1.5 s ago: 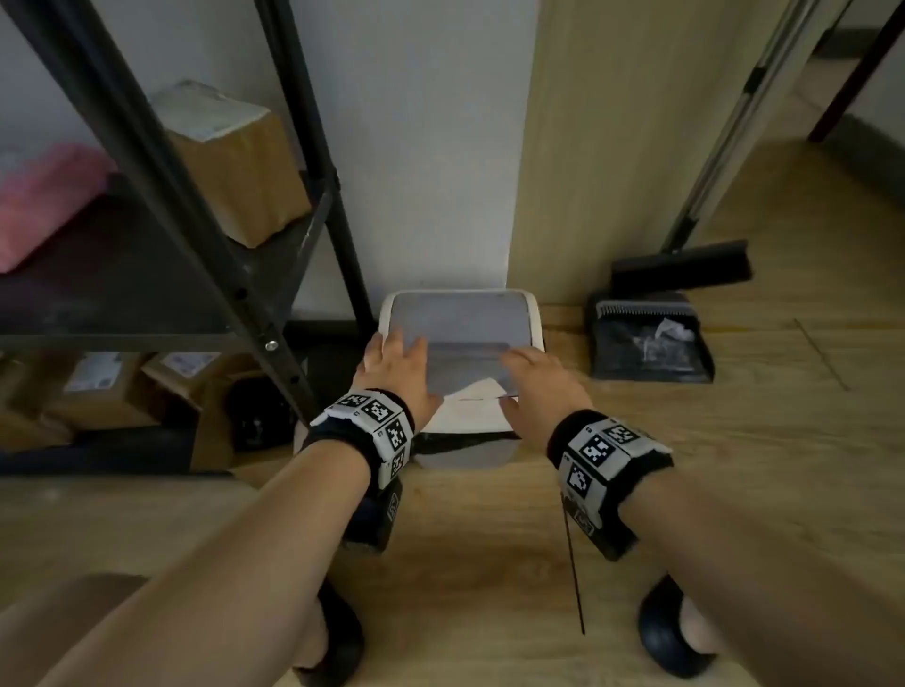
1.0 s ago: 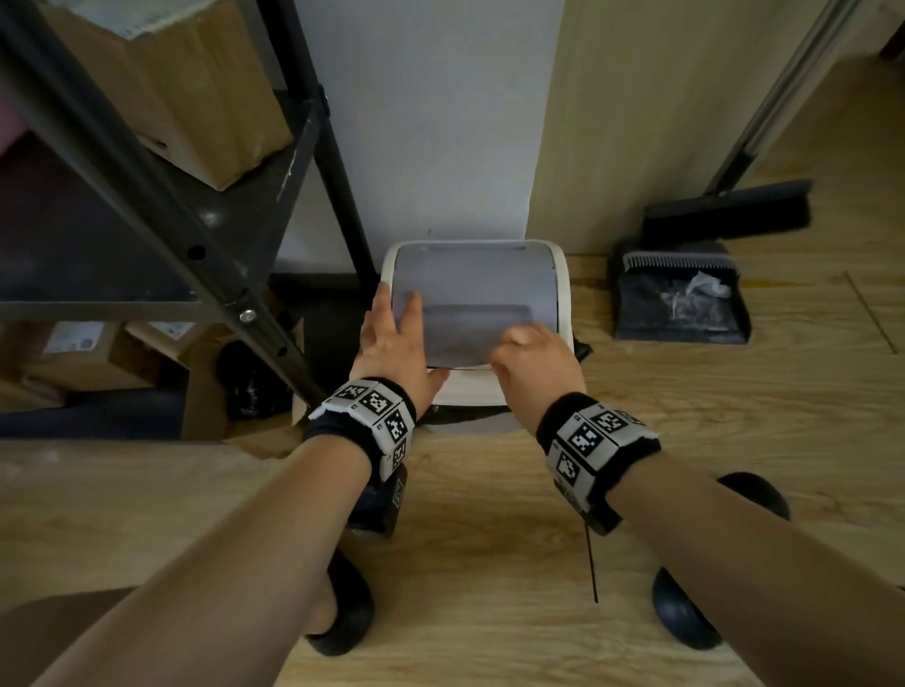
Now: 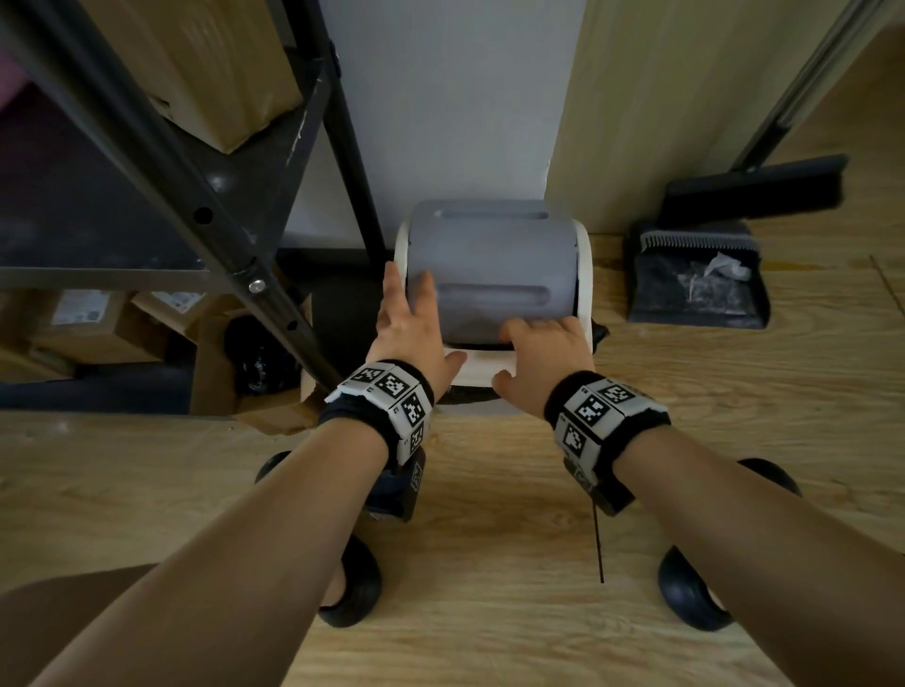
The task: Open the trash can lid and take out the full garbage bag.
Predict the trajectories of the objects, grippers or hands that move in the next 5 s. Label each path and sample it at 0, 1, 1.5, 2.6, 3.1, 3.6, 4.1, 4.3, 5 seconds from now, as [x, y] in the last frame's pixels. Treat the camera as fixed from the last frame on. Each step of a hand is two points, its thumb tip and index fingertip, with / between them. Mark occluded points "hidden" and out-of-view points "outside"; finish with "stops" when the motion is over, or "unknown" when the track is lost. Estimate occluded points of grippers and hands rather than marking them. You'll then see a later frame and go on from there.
gray and white trash can lid: [493, 286] [489, 295] [492, 295] [537, 270] [741, 319] [755, 393] [688, 428] [684, 426] [698, 430]
left hand: [461, 350]/[429, 268] [459, 337]/[382, 266] [451, 344]/[384, 264] [483, 320]/[422, 231] [667, 371]/[607, 262] [706, 443]/[664, 370] [650, 451]/[610, 406] [642, 461]/[609, 419] [625, 435]/[610, 400]
right hand: [493, 368]/[501, 339] [506, 341]/[588, 258] [533, 336]/[583, 295] [582, 320]/[640, 263] [800, 373]/[871, 335] [826, 409]/[854, 416] [740, 439]/[767, 450] [735, 446]/[758, 456] [701, 395]/[736, 374]

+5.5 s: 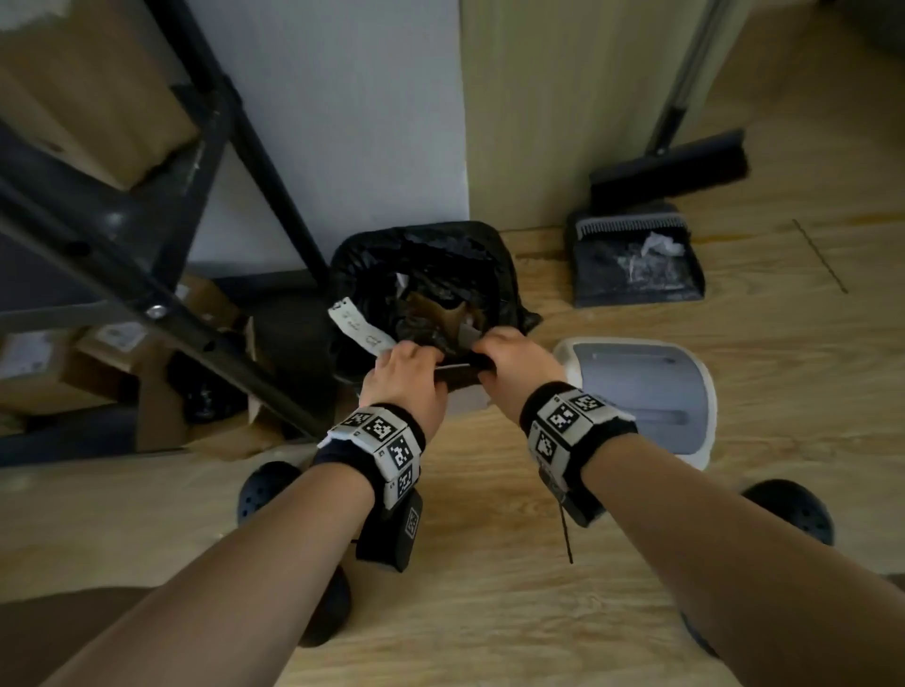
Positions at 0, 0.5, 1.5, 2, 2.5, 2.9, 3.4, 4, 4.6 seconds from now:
gray plastic trash can: [428, 319] [427, 320] [447, 497] [430, 579] stops
full black garbage bag: [427, 302] [433, 311] [462, 394] [463, 392] [462, 395] [461, 393] [458, 393] [479, 380] [493, 378]
left hand: [443, 373]/[442, 350] [409, 377]/[427, 378] [394, 469]/[360, 423] [360, 466]/[373, 478] [350, 483]/[362, 501] [365, 513]/[370, 492] [318, 464]/[324, 470] [393, 337]/[392, 348] [445, 305]/[423, 307]
right hand: [483, 368]/[470, 351] [483, 373]/[481, 371] [575, 447]/[583, 431] [574, 470]/[566, 471] [565, 460]/[572, 475] [533, 458]/[535, 461] [509, 429]/[517, 437] [545, 341]/[549, 330] [533, 297]/[549, 304]

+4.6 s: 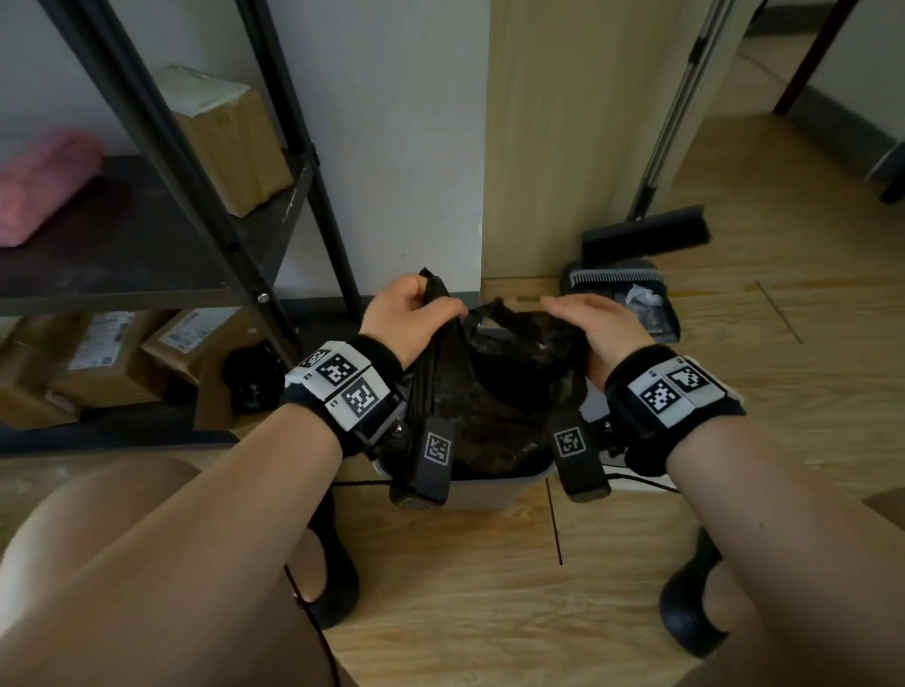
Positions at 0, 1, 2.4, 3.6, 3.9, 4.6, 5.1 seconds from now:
full black garbage bag: [498, 382] [485, 395] [474, 402] stops
left hand: [473, 298]/[455, 304] [471, 286]/[458, 272] [450, 330]/[459, 333] [357, 384]/[355, 402] [345, 400]/[327, 403] [423, 406]/[420, 402] [405, 401]/[407, 410]
right hand: [533, 300]/[544, 307] [496, 282]/[503, 260] [458, 329]/[451, 332] [570, 373]/[588, 391] [584, 385]/[598, 404] [509, 408]/[516, 399] [519, 400]/[523, 404]

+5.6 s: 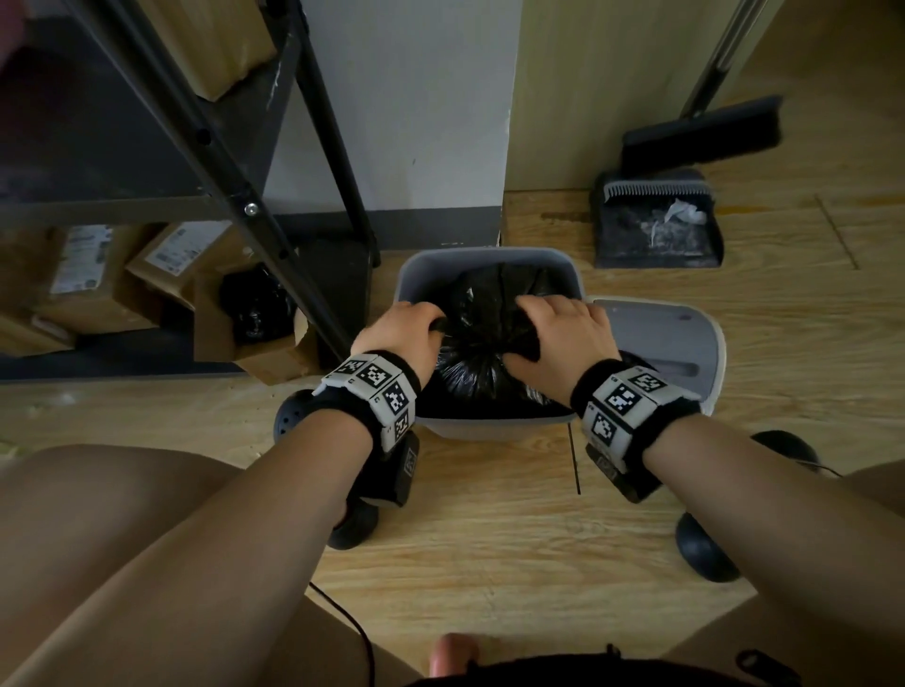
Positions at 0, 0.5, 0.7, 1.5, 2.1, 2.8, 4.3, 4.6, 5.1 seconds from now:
left hand: [440, 324]/[446, 313] [466, 407]/[469, 344] [450, 347]/[457, 309] [459, 300]/[468, 285] [475, 332]/[488, 291] [487, 332]/[485, 348] [448, 333]/[451, 333] [474, 408]/[432, 312] [466, 432]/[411, 322]
right hand: [504, 350]/[516, 297] [500, 358]/[492, 337] [485, 362]/[517, 308] [457, 342]/[472, 307] [502, 330]/[488, 312] [499, 344]/[503, 327] [542, 336]/[546, 335] [476, 381]/[484, 324] [498, 349]/[493, 331]

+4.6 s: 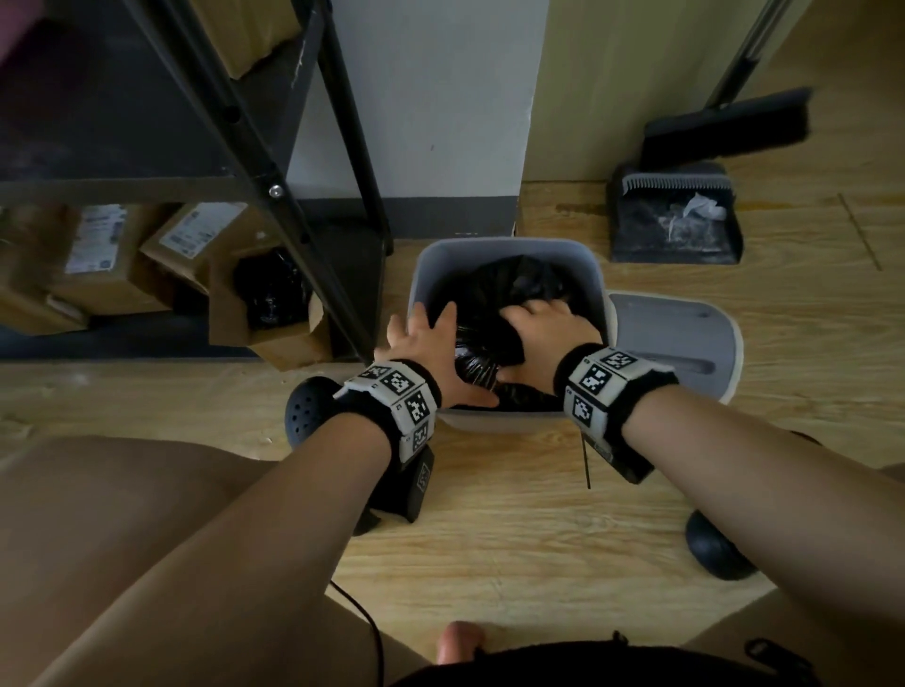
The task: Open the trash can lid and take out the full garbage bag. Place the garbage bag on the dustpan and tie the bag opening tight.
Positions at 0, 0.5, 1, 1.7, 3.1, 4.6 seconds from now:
full black garbage bag: [502, 326] [499, 339] [504, 320] [591, 223] [739, 197] [719, 199]
left hand: [492, 400]/[450, 301] [483, 423]/[429, 312] [486, 414]/[423, 297] [551, 309]/[467, 171] [721, 200]/[721, 142] [698, 227]/[694, 213]
right hand: [495, 372]/[503, 315] [517, 341]/[511, 322] [537, 278]/[536, 258] [675, 147]/[687, 115] [782, 169]/[779, 156] [768, 223]/[768, 213]

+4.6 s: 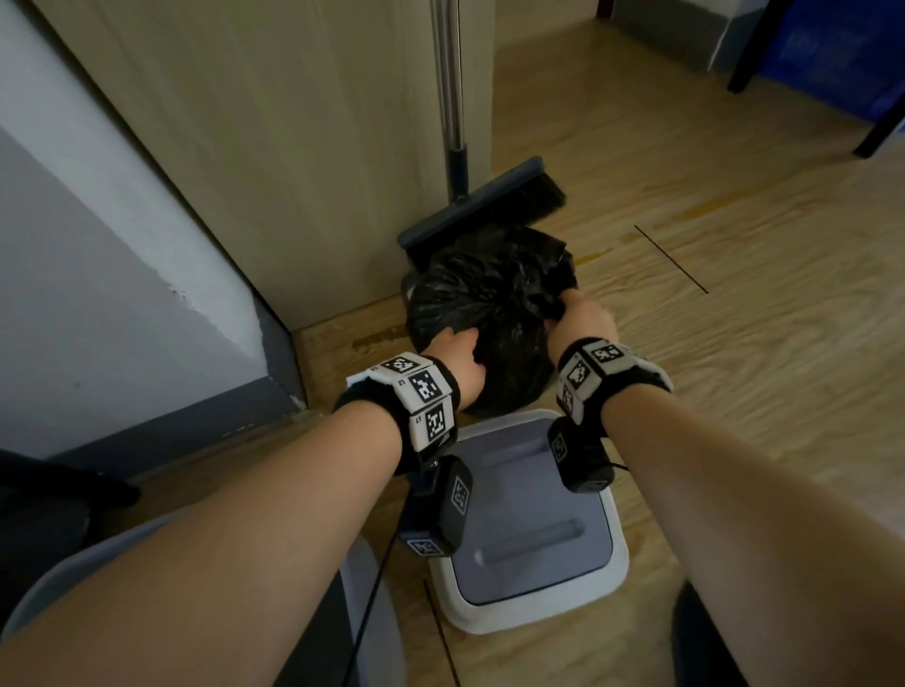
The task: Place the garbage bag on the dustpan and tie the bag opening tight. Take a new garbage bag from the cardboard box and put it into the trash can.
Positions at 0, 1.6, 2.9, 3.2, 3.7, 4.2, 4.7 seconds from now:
full black garbage bag: [492, 312] [504, 317] [501, 299] [511, 302] [514, 302] [544, 278] [544, 278]
left hand: [476, 363]/[472, 336] [508, 453]/[492, 429] [490, 377]/[492, 338] [487, 386]/[488, 351] [485, 369]/[479, 333] [314, 394]/[302, 339] unknown
right hand: [558, 321]/[557, 304] [532, 411]/[539, 388] [519, 352]/[511, 309] [542, 345]/[537, 301] [531, 354]/[546, 308] [386, 401]/[396, 329] outside

